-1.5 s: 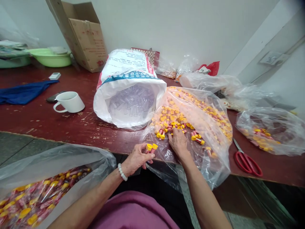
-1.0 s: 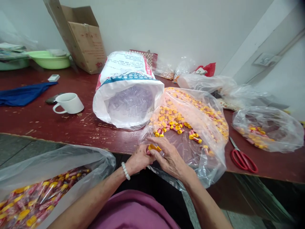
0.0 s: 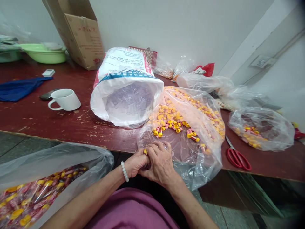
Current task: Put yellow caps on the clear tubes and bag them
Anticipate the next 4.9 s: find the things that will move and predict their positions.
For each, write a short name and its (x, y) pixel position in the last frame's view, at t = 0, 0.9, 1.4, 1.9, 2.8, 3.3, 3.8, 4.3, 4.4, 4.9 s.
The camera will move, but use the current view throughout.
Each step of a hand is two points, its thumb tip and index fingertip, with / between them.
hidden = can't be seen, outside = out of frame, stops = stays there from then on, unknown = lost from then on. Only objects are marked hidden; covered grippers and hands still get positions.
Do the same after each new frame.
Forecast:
bunch of clear tubes with yellow caps: (146, 155) (132, 163) hidden hidden hidden hidden hidden hidden hidden hidden
bunch of clear tubes: hidden hidden hidden hidden hidden (133, 111) (139, 112) (132, 111) (130, 116) (140, 141)
yellow cap with pink stem: hidden hidden hidden hidden hidden hidden (178, 136) (182, 135) (171, 132) (148, 140)
left hand: (153, 163)/(155, 158) (140, 161)/(142, 158) (41, 182)/(22, 195) (72, 148)/(75, 145) (130, 115)/(135, 115) (131, 114)/(137, 112) (136, 115)/(139, 116) (135, 114)/(135, 112) (136, 119)/(136, 117) (150, 146)/(148, 143)
right hand: (141, 167)/(144, 151) (130, 178)/(136, 148) (180, 137)/(186, 130) (176, 135)/(176, 130) (172, 137)/(173, 131) (174, 137)/(174, 132) (178, 136)/(181, 133) (181, 133)/(183, 131) (171, 132)/(174, 128) (145, 150)/(149, 140)

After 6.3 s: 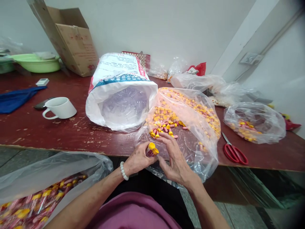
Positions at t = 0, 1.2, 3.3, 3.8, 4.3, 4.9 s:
bunch of clear tubes: (151, 151) (149, 148) (131, 160) (15, 215) hidden hidden
left hand: (157, 157)/(156, 151) (155, 153)/(152, 149) (141, 163)/(142, 154) (37, 205)/(26, 208) (64, 166)/(63, 167) (132, 119)/(132, 118)
right hand: (160, 157)/(156, 140) (175, 136)/(173, 136) (130, 173)/(128, 148) (165, 141)/(168, 129) (165, 136)/(167, 129) (168, 137)/(169, 134)

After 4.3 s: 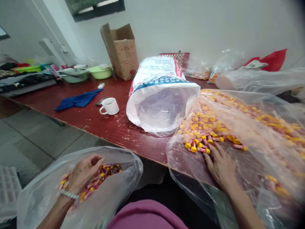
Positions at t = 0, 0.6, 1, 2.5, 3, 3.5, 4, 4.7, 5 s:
bunch of clear tubes: hidden hidden hidden hidden (162, 119) (174, 151) (179, 163) (180, 165) (184, 170)
yellow cap with pink stem: hidden hidden hidden hidden (218, 154) (194, 151) (187, 157) (186, 158) (192, 166)
left hand: (108, 155)/(108, 155) (165, 122)/(165, 121) (158, 113)/(160, 112) unknown
right hand: (205, 151)/(209, 143) (210, 153)/(212, 150) (210, 154)/(210, 151) (210, 154)/(213, 150) (216, 153)/(218, 149) (196, 154)/(198, 146) (177, 174)/(188, 155) (201, 157)/(207, 146) (212, 151)/(209, 148)

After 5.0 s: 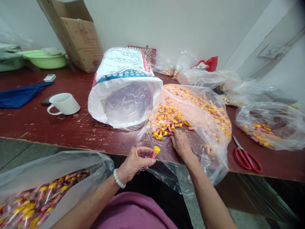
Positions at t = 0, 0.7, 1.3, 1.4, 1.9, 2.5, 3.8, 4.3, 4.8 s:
bunch of clear tubes: (150, 156) (153, 157) (152, 159) (152, 159) (147, 152) (151, 149) (145, 155) (99, 170) outside
left hand: (156, 160)/(156, 155) (159, 161)/(160, 158) (161, 162)/(160, 159) (160, 162)/(159, 158) (156, 153)/(155, 150) (158, 155)/(158, 152) (152, 159)/(155, 151) (106, 171)/(110, 158) (19, 205)/outside
right hand: (173, 136)/(171, 134) (160, 148)/(160, 148) (155, 170)/(153, 149) (152, 168)/(152, 149) (152, 152)/(156, 133) (157, 142)/(158, 139) (141, 170)/(150, 138) (136, 163)/(143, 136) (166, 138)/(169, 131)

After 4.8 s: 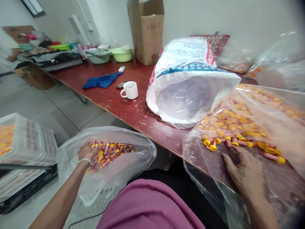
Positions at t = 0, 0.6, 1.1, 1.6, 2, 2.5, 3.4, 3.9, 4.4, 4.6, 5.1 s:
bunch of clear tubes: hidden hidden hidden hidden hidden (196, 129) (203, 150) (210, 156) (197, 154) (193, 147) (198, 150)
yellow cap with pink stem: hidden hidden hidden (239, 151) (244, 153) (230, 136) (211, 149) (214, 153) (196, 143) (191, 139) (198, 147)
left hand: (100, 148)/(93, 144) (178, 112)/(180, 109) (169, 99)/(169, 98) (174, 100)/(169, 99) (178, 101)/(174, 101) (201, 137)/(202, 132) (216, 159)/(219, 155) (216, 170)/(219, 161) (211, 151)/(211, 149) (208, 144)/(205, 140) (214, 159)/(211, 153)
right hand: (225, 152)/(230, 144) (228, 149)/(224, 147) (237, 155)/(231, 146) (236, 149)/(235, 150) (240, 151)/(239, 151) (229, 138)/(232, 132) (194, 168)/(208, 139) (217, 157)/(214, 149) (218, 160)/(208, 154) (225, 148)/(216, 142) (239, 145)/(232, 141)

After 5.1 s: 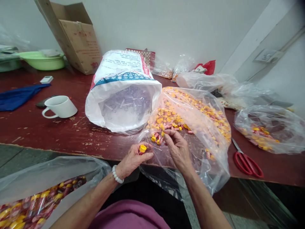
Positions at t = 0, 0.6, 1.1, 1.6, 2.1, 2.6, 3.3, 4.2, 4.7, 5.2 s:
bunch of clear tubes: (142, 151) (143, 156) (142, 157) (121, 125) (110, 114) (116, 118) (129, 148) (127, 157) hidden hidden
yellow cap with pink stem: (142, 149) (143, 153) (139, 152) (120, 122) hidden hidden (124, 149) (119, 153) hidden hidden
yellow cap with pink stem: (162, 135) (155, 147) (147, 150) (126, 120) hidden hidden (133, 144) (126, 148) hidden hidden
yellow cap with pink stem: hidden hidden hidden hidden hidden hidden (147, 140) (138, 150) hidden hidden
left hand: (154, 154)/(154, 149) (155, 161)/(155, 160) (151, 159)/(152, 161) (127, 126)/(128, 123) (108, 118)/(115, 116) (116, 119)/(118, 115) (138, 155)/(137, 148) (135, 158)/(133, 152) unknown
right hand: (166, 135)/(163, 133) (160, 149)/(157, 149) (142, 171)/(148, 144) (157, 145)/(157, 136) (158, 140)/(157, 136) (165, 139)/(165, 138) (152, 141)/(150, 135) (132, 171)/(137, 140) (157, 142)/(156, 136) (153, 138)/(155, 136)

